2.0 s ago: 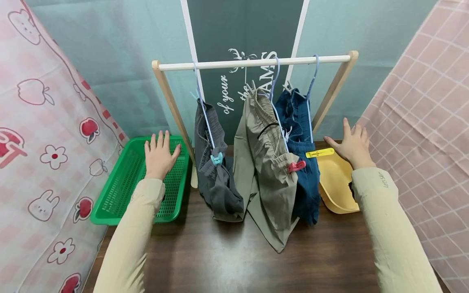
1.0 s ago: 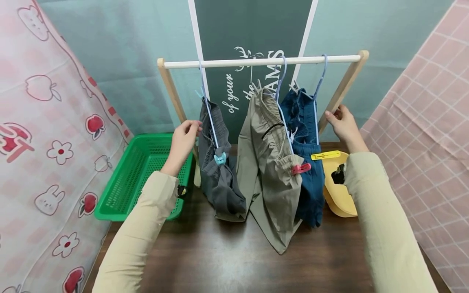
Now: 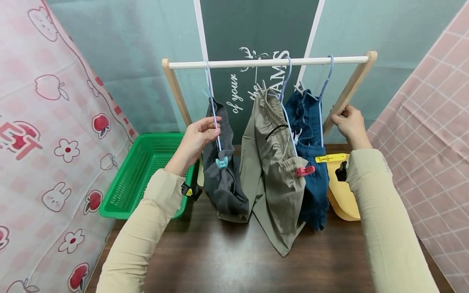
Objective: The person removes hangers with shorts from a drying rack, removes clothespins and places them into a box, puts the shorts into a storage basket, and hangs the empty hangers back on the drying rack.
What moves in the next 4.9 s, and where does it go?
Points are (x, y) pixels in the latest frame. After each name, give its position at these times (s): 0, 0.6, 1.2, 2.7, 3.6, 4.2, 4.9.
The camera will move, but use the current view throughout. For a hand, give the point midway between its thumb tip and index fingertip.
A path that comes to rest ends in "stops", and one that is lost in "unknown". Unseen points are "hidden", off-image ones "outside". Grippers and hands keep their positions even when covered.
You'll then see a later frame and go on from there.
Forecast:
dark gray shorts: (223, 169) (219, 154) (206, 154) (166, 150) (113, 131) (104, 115) (146, 152)
light blue wire hanger: (213, 104) (204, 97) (185, 107) (66, 130) outside (13, 130) (61, 118)
turquoise clothespin: (207, 94) (208, 75) (218, 75) (133, 68) (2, 10) (65, 39) (116, 62)
turquoise clothespin: (222, 163) (205, 168) (163, 174) (76, 203) (48, 191) (70, 167) (75, 186)
left hand: (222, 123) (213, 122) (182, 130) (69, 159) outside (11, 118) (66, 139)

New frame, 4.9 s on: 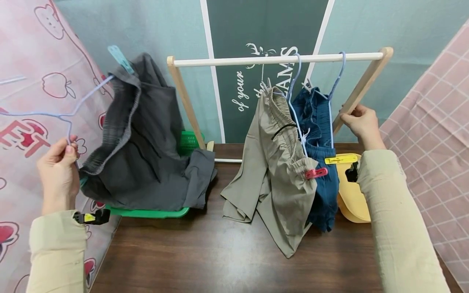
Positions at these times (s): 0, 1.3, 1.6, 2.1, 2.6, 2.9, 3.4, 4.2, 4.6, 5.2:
dark gray shorts: (150, 151) (162, 172) (162, 174) (163, 176) (166, 175) (168, 175) (170, 175) (172, 176) (168, 177) (167, 178)
light blue wire hanger: (67, 116) (98, 156) (105, 155) (118, 149) (129, 147) (134, 146) (140, 145) (142, 146) (147, 148) (153, 148)
turquoise clothespin: (121, 59) (159, 125) (169, 131) (183, 130) (192, 131) (196, 131) (201, 133) (204, 137) (211, 142) (216, 148)
turquoise clothespin: (81, 183) hidden (67, 197) (75, 191) (84, 186) (89, 184) (94, 182) (96, 180) (97, 177) (100, 174)
left hand: (72, 138) (96, 163) (101, 159) (113, 156) (123, 153) (128, 152) (134, 152) (135, 151) (140, 153) (146, 152)
right hand: (347, 107) (348, 107) (347, 108) (357, 104) (387, 80) (393, 69) (328, 61) (237, 134) (227, 139) (218, 141)

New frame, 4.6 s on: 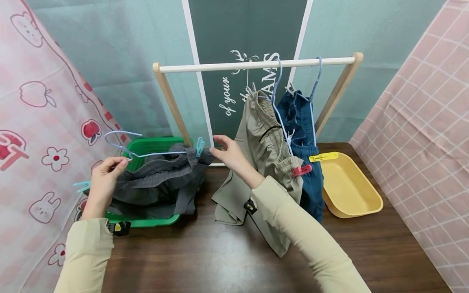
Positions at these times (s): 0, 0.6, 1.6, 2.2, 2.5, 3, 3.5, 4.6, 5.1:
dark gray shorts: (158, 183) (156, 184) (160, 184) (160, 184) (160, 184) (158, 182) (155, 178) stops
light blue wire hanger: (134, 155) (141, 155) (143, 154) (134, 155) (127, 156) (109, 159) (92, 162) stops
turquoise clothespin: (199, 146) (205, 152) (209, 152) (219, 141) (221, 134) (220, 121) (229, 100) (365, 62) (353, 133)
turquoise clothespin: (82, 186) (85, 183) (91, 184) (87, 190) (82, 194) (71, 205) (62, 217) (65, 222) (66, 221)
left hand: (127, 160) (133, 159) (136, 159) (128, 160) (122, 161) (103, 165) (86, 170) (86, 167) (88, 165)
right hand: (215, 142) (207, 145) (217, 146) (228, 134) (229, 129) (229, 115) (239, 92) (380, 58) unknown

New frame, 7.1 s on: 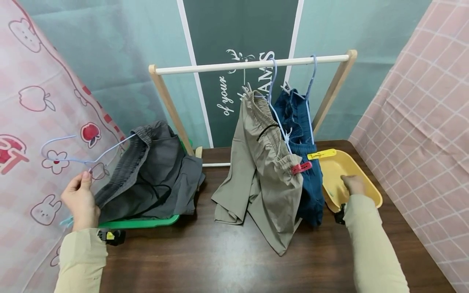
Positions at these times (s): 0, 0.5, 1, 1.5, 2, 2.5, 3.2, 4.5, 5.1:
dark gray shorts: (152, 176) (152, 176) (154, 178) (155, 180) (156, 181) (156, 183) (159, 184) (166, 179) (165, 181)
light blue wire hanger: (92, 162) (88, 164) (96, 164) (102, 164) (114, 159) (126, 157) (153, 158) (180, 143) (176, 149)
turquoise clothespin: (67, 221) (64, 221) (66, 217) (69, 213) (76, 206) (81, 197) (96, 177) (119, 144) (111, 160)
left hand: (87, 170) (83, 172) (89, 173) (95, 171) (107, 167) (119, 164) (146, 160) (102, 153) (110, 167)
right hand: (351, 180) (373, 134) unknown

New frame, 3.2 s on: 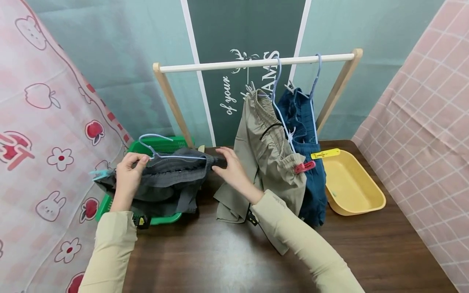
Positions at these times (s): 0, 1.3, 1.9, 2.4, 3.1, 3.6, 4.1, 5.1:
dark gray shorts: (163, 181) (169, 177) (168, 179) (157, 184) (138, 184) (130, 185) (134, 183) (147, 186)
light blue wire hanger: (157, 155) (183, 141) (179, 147) (165, 146) (122, 139) (120, 135) (132, 132) (160, 137)
turquoise clothespin: (100, 174) (123, 142) (115, 158) (92, 161) (41, 172) (48, 169) (78, 159) (119, 158)
left hand: (149, 158) (106, 150) (114, 165) (92, 167) (38, 178) (40, 174) (70, 168) (111, 168)
right hand: (218, 159) (223, 163) (223, 164) (218, 162) (221, 162) (218, 163) (208, 162) (169, 156)

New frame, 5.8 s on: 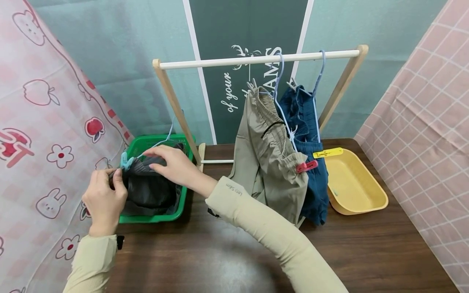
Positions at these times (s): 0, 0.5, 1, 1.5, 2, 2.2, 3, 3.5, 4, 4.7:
dark gray shorts: (148, 187) (145, 188) (134, 188) (133, 190) (138, 194) (141, 198) (144, 194) (136, 188) (133, 189) (138, 188)
light blue wire hanger: (168, 138) (158, 139) (148, 136) (155, 140) (165, 140) (170, 142) (174, 146) (154, 145) stops
turquoise clothespin: (126, 161) (112, 165) (88, 170) (85, 174) (97, 174) (107, 174) (116, 173) (140, 142) (183, 103) (272, 65)
left hand: (116, 171) (103, 176) (74, 182) (68, 186) (83, 185) (90, 184) (99, 179) (77, 180) (69, 183) (81, 177)
right hand: (147, 160) (147, 162) (141, 162) (135, 164) (113, 170) (107, 174) (122, 173) (146, 136) (189, 101) (282, 61)

